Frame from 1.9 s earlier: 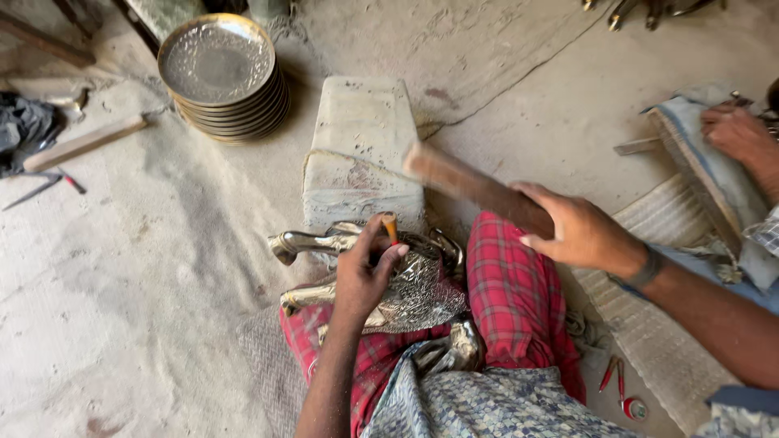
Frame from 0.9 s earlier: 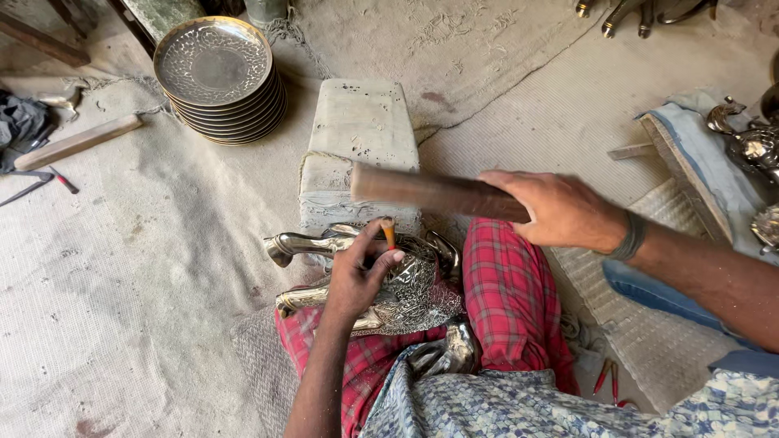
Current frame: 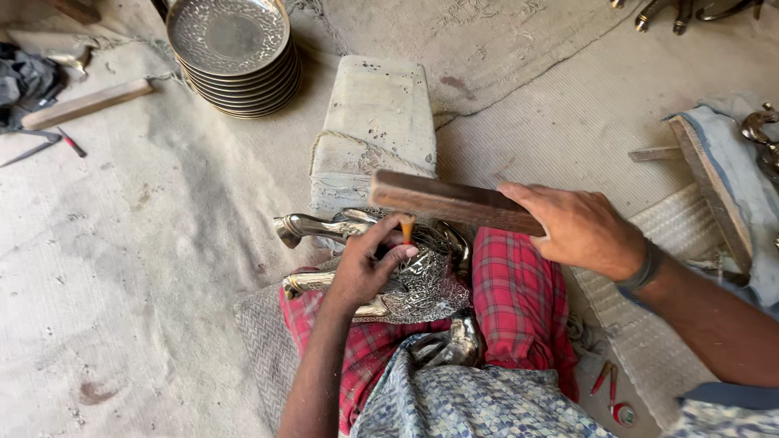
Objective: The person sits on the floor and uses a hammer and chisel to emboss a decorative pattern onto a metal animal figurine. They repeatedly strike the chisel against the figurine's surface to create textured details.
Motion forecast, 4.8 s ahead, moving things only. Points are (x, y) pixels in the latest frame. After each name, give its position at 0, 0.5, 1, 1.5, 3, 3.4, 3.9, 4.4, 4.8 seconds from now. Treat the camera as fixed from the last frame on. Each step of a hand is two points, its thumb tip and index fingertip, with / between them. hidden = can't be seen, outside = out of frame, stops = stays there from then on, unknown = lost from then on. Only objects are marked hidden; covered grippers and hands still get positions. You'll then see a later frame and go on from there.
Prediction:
wooden mallet stick: (475, 207) (484, 228) (404, 175) (405, 171) (447, 168) (456, 166) (413, 156) (456, 165) (452, 166)
small orange and red chisel: (407, 235) (378, 228) (375, 228) (380, 227) (383, 222) stops
left hand: (411, 254)/(403, 216) (395, 237)/(365, 215) (394, 235)/(360, 216) (397, 236)/(365, 216) (398, 233)/(365, 209) stops
right hand: (531, 234)/(503, 178) (519, 286)/(487, 213) (471, 191)/(419, 137) (479, 181)/(408, 135) (495, 170)/(433, 139) (492, 166)/(428, 133) (490, 180)/(434, 124) (491, 172)/(428, 135) (486, 174)/(426, 137)

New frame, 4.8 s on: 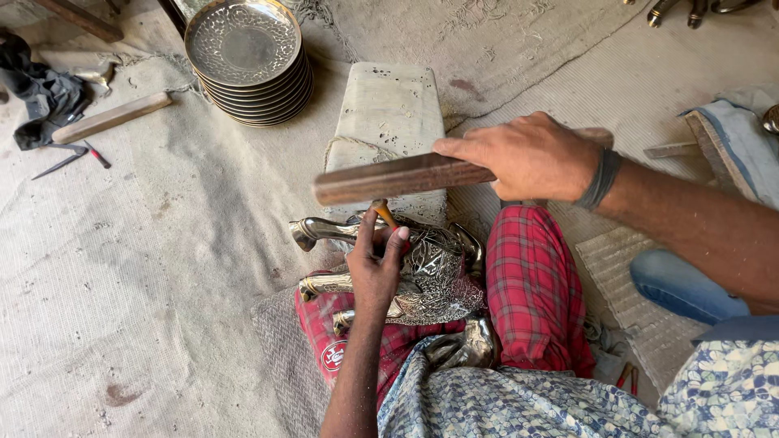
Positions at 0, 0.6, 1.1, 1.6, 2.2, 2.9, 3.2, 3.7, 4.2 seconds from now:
wooden mallet stick: (458, 167) (451, 171) (523, 229) (573, 182) (522, 196) (525, 215) (546, 190) (495, 275) (578, 230)
small orange and red chisel: (389, 219) (388, 220) (408, 218) (426, 217) (425, 219) (423, 223) (423, 225) (424, 204) (441, 219)
left hand: (403, 232)/(376, 206) (401, 234)/(375, 207) (416, 240)/(402, 200) (431, 238)/(423, 196) (427, 238)/(424, 197) (422, 243)/(424, 204) (422, 244)/(425, 205) (424, 225)/(424, 190) (440, 238)/(450, 201)
right hand: (492, 173)/(431, 138) (510, 183)/(451, 139) (538, 272)/(540, 226) (542, 228)/(555, 204) (536, 238)/(534, 203) (549, 237)/(543, 195) (541, 240)/(545, 206) (507, 312)/(512, 260) (544, 268)/(555, 237)

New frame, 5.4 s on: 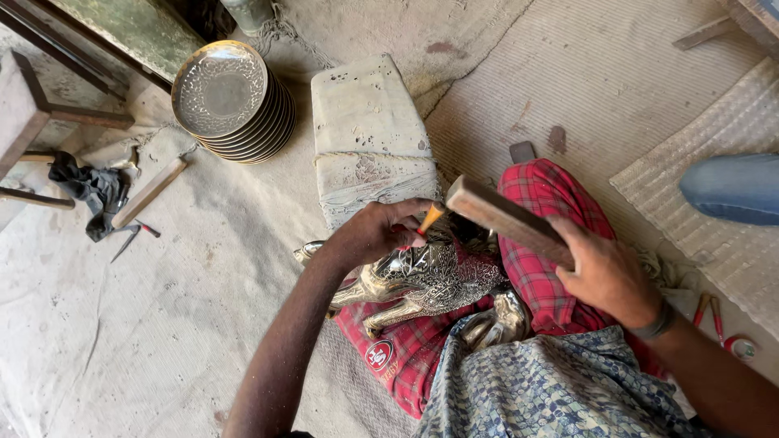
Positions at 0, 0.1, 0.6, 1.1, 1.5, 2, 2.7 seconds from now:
wooden mallet stick: (523, 229) (548, 214) (551, 216) (512, 235) (531, 218) (530, 214) (444, 109)
small orange and red chisel: (425, 225) (423, 224) (425, 229) (418, 229) (422, 239) (373, 215) (383, 216)
left hand: (415, 240)/(438, 207) (421, 241)/(433, 203) (420, 244)/(436, 209) (415, 243)/(423, 205) (419, 253)/(433, 219) (385, 228)/(364, 197) (395, 229)/(374, 197)
right hand: (559, 268)/(555, 222) (547, 261)/(550, 223) (530, 264)/(537, 248) (549, 269)/(538, 218) (546, 253)/(548, 209) (548, 258)/(546, 211) (485, 167)/(460, 120)

